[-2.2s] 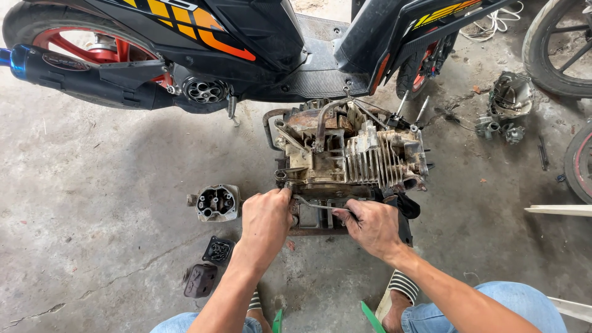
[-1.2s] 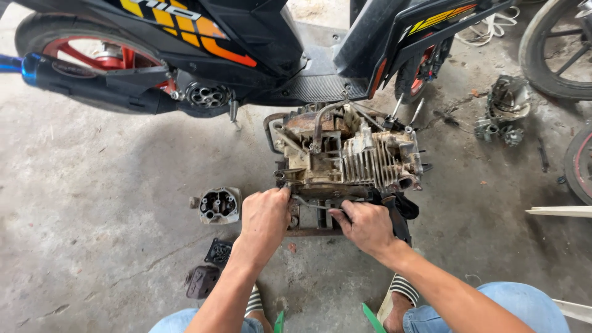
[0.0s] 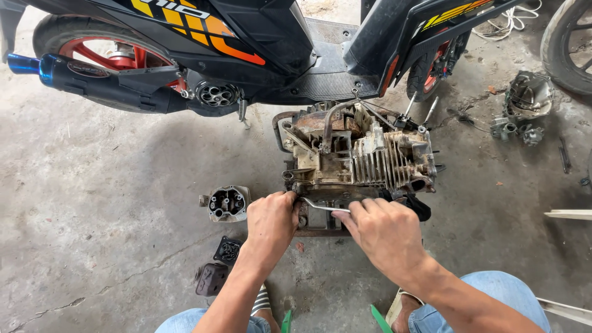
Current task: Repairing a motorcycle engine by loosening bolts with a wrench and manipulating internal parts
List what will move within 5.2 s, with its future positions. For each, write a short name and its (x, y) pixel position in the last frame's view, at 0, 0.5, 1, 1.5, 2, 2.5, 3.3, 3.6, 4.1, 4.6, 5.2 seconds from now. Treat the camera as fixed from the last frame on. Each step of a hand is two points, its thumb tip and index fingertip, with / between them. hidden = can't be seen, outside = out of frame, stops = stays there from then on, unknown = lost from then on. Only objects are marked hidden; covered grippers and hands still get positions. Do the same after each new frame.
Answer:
silver offset ring wrench: (333, 209) (335, 205) (336, 206) (336, 208) (336, 207) (339, 208) (340, 206) (338, 208) (337, 206) (336, 207) (336, 256)
left hand: (296, 204)/(290, 207) (297, 205)/(293, 207) (299, 205)/(296, 205) (300, 204)/(297, 204) (298, 209)/(295, 208) (300, 209)/(300, 205) (298, 208)/(302, 202) (295, 209)/(302, 203) (294, 209)/(300, 199) (293, 205)/(300, 201) (299, 251)/(289, 243)
right hand: (339, 210)/(360, 218) (344, 210)/(361, 210) (347, 214)/(367, 216) (343, 213)/(365, 216) (353, 213)/(372, 215) (348, 212)/(372, 226) (350, 209)/(373, 221) (349, 210)/(371, 225) (350, 208)/(369, 223) (349, 207)/(368, 224) (350, 267)/(363, 265)

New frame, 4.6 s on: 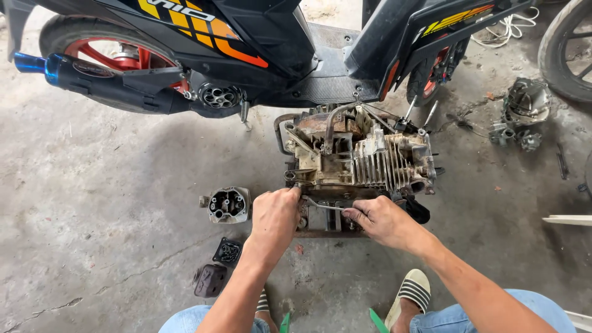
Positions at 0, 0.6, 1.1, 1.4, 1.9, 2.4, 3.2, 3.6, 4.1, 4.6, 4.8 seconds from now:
silver offset ring wrench: (333, 208) (333, 257) (370, 237) (376, 210) (372, 202) (373, 202) (372, 205) (374, 210) (348, 215) (336, 212) (331, 209)
left hand: (291, 206)/(297, 202) (296, 252)/(287, 245) (340, 239)/(329, 242) (348, 216)/(349, 216) (357, 204)/(352, 197) (361, 204)/(352, 193) (354, 204)/(346, 196) (348, 201)/(343, 197) (316, 208)/(315, 206) (307, 205)/(304, 202) (303, 202)/(301, 200)
right hand: (345, 208)/(365, 225) (346, 268)/(360, 266) (393, 241)/(399, 245) (390, 218)/(395, 221) (394, 210)/(395, 213) (400, 211)/(397, 210) (391, 210)/(393, 198) (396, 216)/(390, 208) (372, 224)/(369, 218) (357, 222)/(351, 215) (353, 222)/(345, 211)

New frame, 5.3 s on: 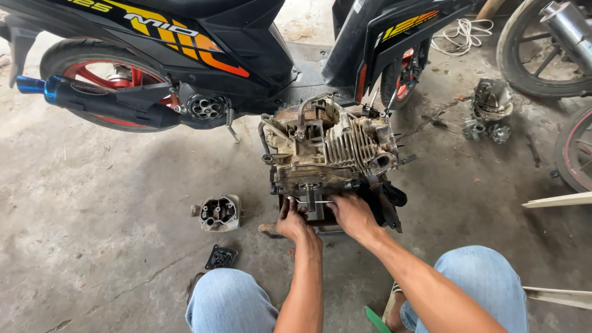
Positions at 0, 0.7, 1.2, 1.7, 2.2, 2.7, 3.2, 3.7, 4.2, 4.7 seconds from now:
right hand: (332, 204)/(333, 199) (339, 210)/(337, 212) (322, 207)/(321, 204) (337, 205)/(333, 206) (343, 208)/(337, 207) (336, 208)/(333, 209) (337, 206)/(339, 206) (341, 211)/(336, 204) (328, 217)/(327, 210) (341, 214)/(340, 215)

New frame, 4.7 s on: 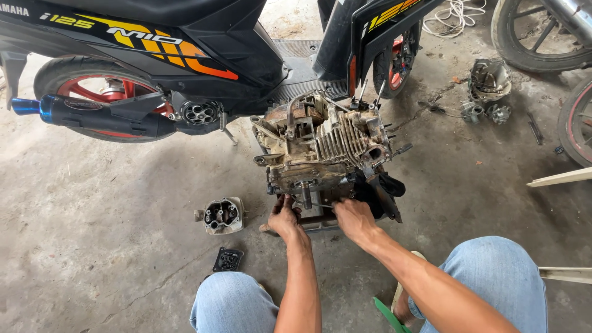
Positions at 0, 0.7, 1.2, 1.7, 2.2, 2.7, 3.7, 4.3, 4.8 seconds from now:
right hand: (338, 211)/(338, 212) (338, 211)/(336, 210) (333, 209)/(333, 208) (341, 215)/(336, 209) (324, 207)/(327, 204) (328, 203)/(334, 203) (323, 208)/(325, 207) (331, 215)/(335, 217) (338, 213)/(343, 219)

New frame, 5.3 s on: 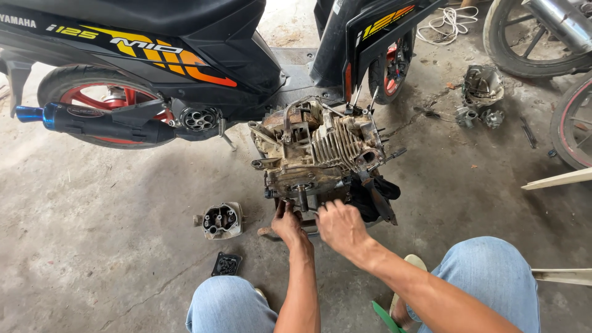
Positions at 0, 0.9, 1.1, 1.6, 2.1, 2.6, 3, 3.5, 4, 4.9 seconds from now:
silver offset ring wrench: (309, 210) (319, 203) (319, 203) (317, 202) (318, 208) (311, 207) (316, 207) (319, 208) (315, 211) (310, 208)
left hand: (287, 204)/(281, 201) (294, 206)/(283, 202) (299, 210)/(288, 198) (290, 221)/(284, 203) (288, 220)/(289, 207) (293, 212)/(293, 205) (288, 219)/(289, 205) (291, 216)/(284, 204) (286, 218)/(289, 207) (298, 215)/(296, 201)
right hand: (323, 220)/(327, 218) (340, 210)/(344, 212) (340, 212)/(344, 216) (346, 214)/(340, 204) (346, 214)/(347, 216) (329, 218)/(331, 215) (345, 214)/(346, 214) (344, 220)/(349, 226) (347, 217)/(343, 213) (326, 210)/(330, 212)

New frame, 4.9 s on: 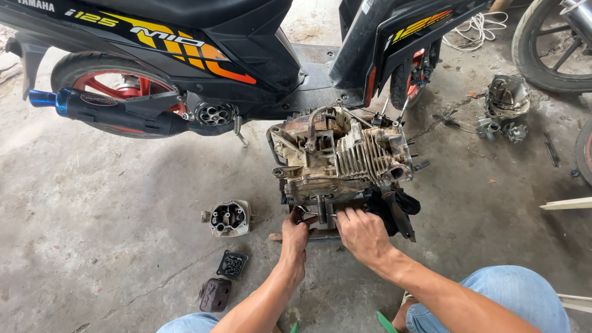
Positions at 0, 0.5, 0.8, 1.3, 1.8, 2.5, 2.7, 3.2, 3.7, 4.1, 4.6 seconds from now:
silver offset ring wrench: (323, 215) (321, 217) (319, 219) (329, 212) (335, 214) (323, 220) (322, 217) (321, 217) (330, 213) stops
left hand: (311, 221)/(309, 206) (308, 224)/(307, 208) (299, 224)/(306, 210) (299, 224)/(301, 207) (303, 228)/(303, 208) (296, 219)/(305, 213) (306, 218)/(306, 211) (311, 222)/(310, 205) (312, 224)/(299, 204) (311, 227)/(297, 203) (313, 225)/(302, 204)
right hand: (340, 218)/(345, 220) (341, 233)/(339, 219) (337, 237)/(336, 223) (357, 219)/(358, 218) (368, 223)/(364, 214) (342, 230)/(348, 229) (339, 222)/(346, 221) (335, 227)/(336, 216) (354, 217)/(355, 211) (354, 216)/(354, 212) (359, 222)/(360, 222)

